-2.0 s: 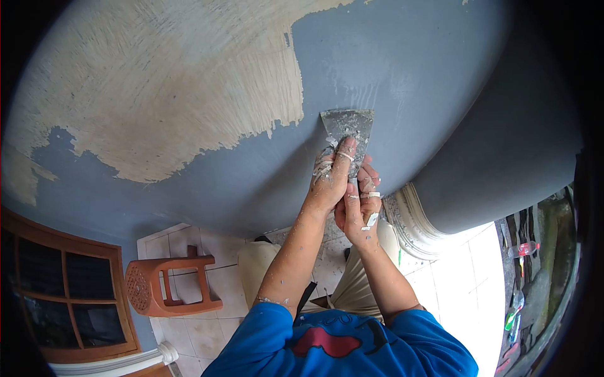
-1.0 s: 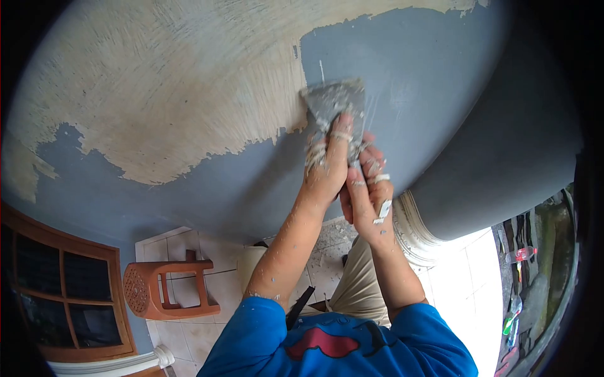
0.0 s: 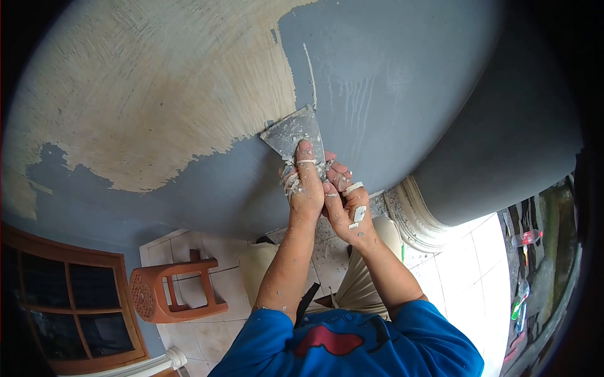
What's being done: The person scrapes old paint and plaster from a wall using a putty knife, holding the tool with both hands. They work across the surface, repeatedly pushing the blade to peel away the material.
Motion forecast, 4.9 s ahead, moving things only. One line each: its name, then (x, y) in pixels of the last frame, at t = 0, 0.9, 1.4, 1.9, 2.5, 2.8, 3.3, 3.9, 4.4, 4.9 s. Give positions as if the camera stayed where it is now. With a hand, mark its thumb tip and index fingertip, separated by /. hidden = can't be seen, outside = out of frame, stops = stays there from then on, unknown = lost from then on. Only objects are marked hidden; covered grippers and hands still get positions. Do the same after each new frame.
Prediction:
metal putty knife: (296, 137) (282, 64) (337, 127) (338, 125) (337, 70) (341, 78) (343, 121) (339, 119) (333, 53) (338, 39)
left hand: (302, 142)/(328, 157) (292, 70)/(331, 94) (343, 135)/(357, 156) (344, 130)/(362, 153) (344, 79)/(365, 108) (352, 84)/(370, 117) (350, 129)/(363, 154) (345, 126)/(362, 153) (345, 61)/(365, 96) (352, 41)/(375, 84)
right hand: (324, 188)/(320, 179) (328, 137)/(315, 126) (349, 179)/(343, 170) (352, 175)/(346, 166) (351, 137)/(343, 132) (358, 144)/(348, 134) (351, 175)/(346, 171) (348, 173)/(343, 167) (347, 127)/(341, 120) (347, 127)/(345, 117)

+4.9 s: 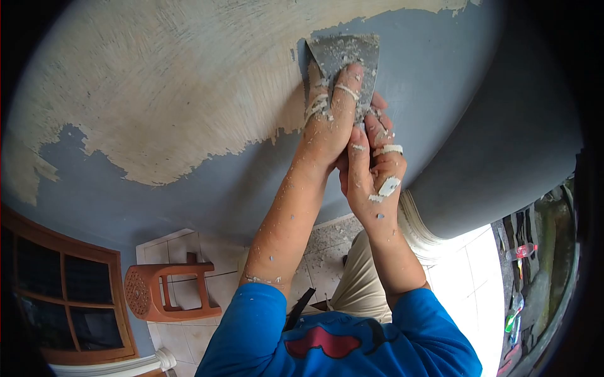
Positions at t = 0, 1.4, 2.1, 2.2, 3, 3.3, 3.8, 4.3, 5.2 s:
metal putty knife: (345, 61) (345, 93) (302, 152) (299, 152) (294, 116) (293, 103) (293, 79) (291, 89) (303, 128)
left hand: (356, 65)/(374, 100) (354, 97)/(371, 129) (306, 156)/(328, 176) (303, 157)/(325, 176) (298, 121)/(323, 146) (301, 108)/(324, 130) (305, 83)/(332, 107) (298, 95)/(325, 117) (312, 131)/(330, 153)
right hand: (349, 136)/(347, 128) (352, 161)/(354, 149) (322, 199)/(325, 188) (319, 199)/(321, 190) (318, 175)/(316, 168) (317, 163)/(312, 159) (324, 147)/(318, 148) (321, 153)/(314, 154) (326, 183)/(319, 180)

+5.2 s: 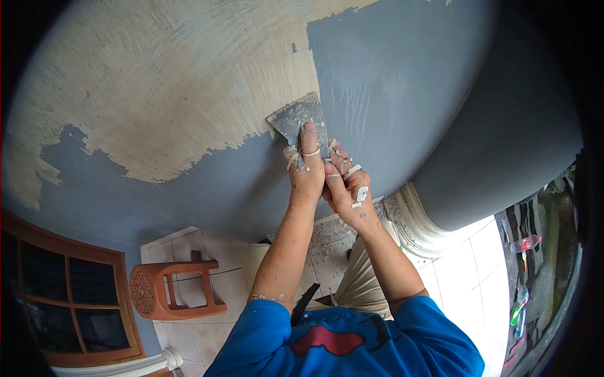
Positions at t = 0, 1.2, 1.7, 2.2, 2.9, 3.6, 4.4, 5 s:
metal putty knife: (301, 120) (300, 135) (284, 75) (288, 76) (354, 129) (356, 116) (350, 72) (317, 134)
left hand: (309, 122)/(329, 144) (306, 135)/(324, 152) (293, 84)/(321, 107) (299, 79)/(327, 102) (360, 133)/(370, 158) (364, 117)/(375, 146) (360, 73)/(380, 105) (324, 134)/(343, 156)
right hand: (326, 174)/(319, 171) (323, 178)/(318, 172) (319, 139)/(312, 143) (325, 132)/(313, 136) (359, 175)/(352, 173) (362, 164)/(353, 162) (365, 135)/(358, 130) (339, 179)/(337, 175)

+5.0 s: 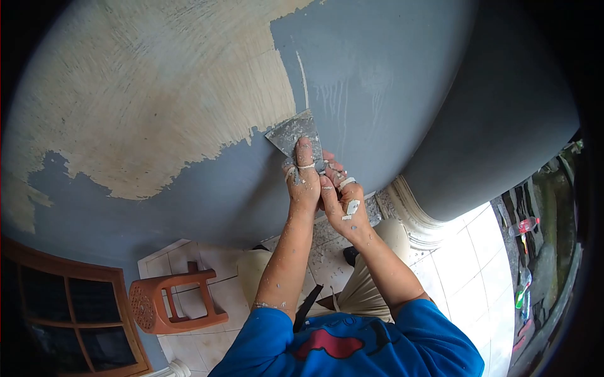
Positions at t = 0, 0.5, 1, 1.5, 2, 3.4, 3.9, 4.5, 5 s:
metal putty knife: (296, 136) (296, 133) (285, 108) (271, 44) (320, 135) (327, 114) (337, 81) (327, 36) (324, 43)
left hand: (302, 136)/(325, 156) (302, 134)/(322, 155) (291, 110)/(319, 132) (284, 43)/(322, 71) (327, 139)/(344, 161) (334, 115)/(351, 144) (339, 84)/(359, 104) (328, 42)/(348, 66) (327, 49)/(347, 77)
right hand: (323, 181)/(321, 177) (322, 178)/(318, 175) (316, 162)/(316, 172) (314, 107)/(308, 122) (335, 185)/(328, 178) (342, 165)/(334, 170) (351, 136)/(348, 118) (339, 99)/(330, 94) (336, 107)/(326, 100)

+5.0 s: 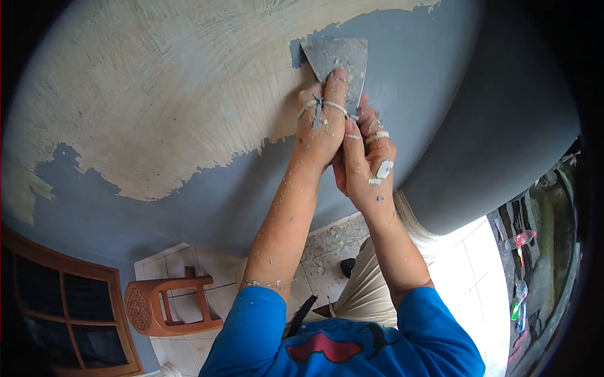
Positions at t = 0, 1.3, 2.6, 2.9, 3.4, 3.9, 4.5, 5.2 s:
metal putty knife: (338, 65) (339, 47) (286, 120) (281, 76) (284, 98) (277, 91) (285, 100) (309, 102)
left hand: (340, 72)/(356, 97) (344, 52)/(366, 78) (288, 127)/(315, 141) (285, 86)/(316, 109) (287, 103)/(316, 123) (280, 98)/(309, 114) (288, 105)/(315, 123) (315, 107)/(332, 127)
right hand: (345, 125)/(337, 118) (355, 113)/(348, 114) (317, 172)/(310, 161) (314, 140)/(302, 146) (316, 156)/(301, 158) (311, 145)/(297, 149) (317, 155)/(304, 166) (330, 158)/(322, 145)

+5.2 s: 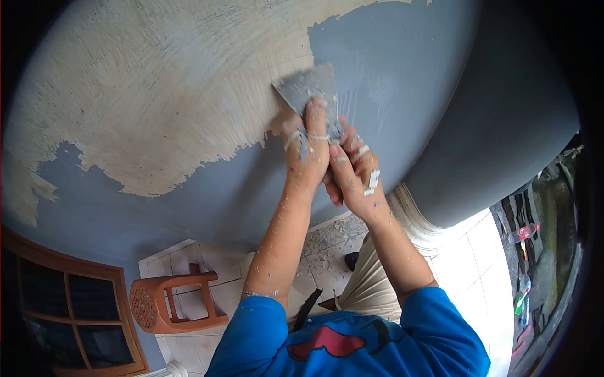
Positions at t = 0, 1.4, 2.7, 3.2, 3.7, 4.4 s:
metal putty knife: (311, 93) (375, 31) (362, 72) (360, 114) (362, 98) (338, 123)
left hand: (317, 98)/(335, 118) (379, 38)/(388, 61) (369, 76)/(378, 100) (367, 120)/(379, 140) (369, 103)/(382, 125) (346, 129)/(363, 147)
right hand: (334, 148)/(326, 136) (381, 87)/(377, 79) (372, 117)/(370, 116) (371, 158)/(369, 140) (371, 146)/(369, 149) (359, 167)/(352, 174)

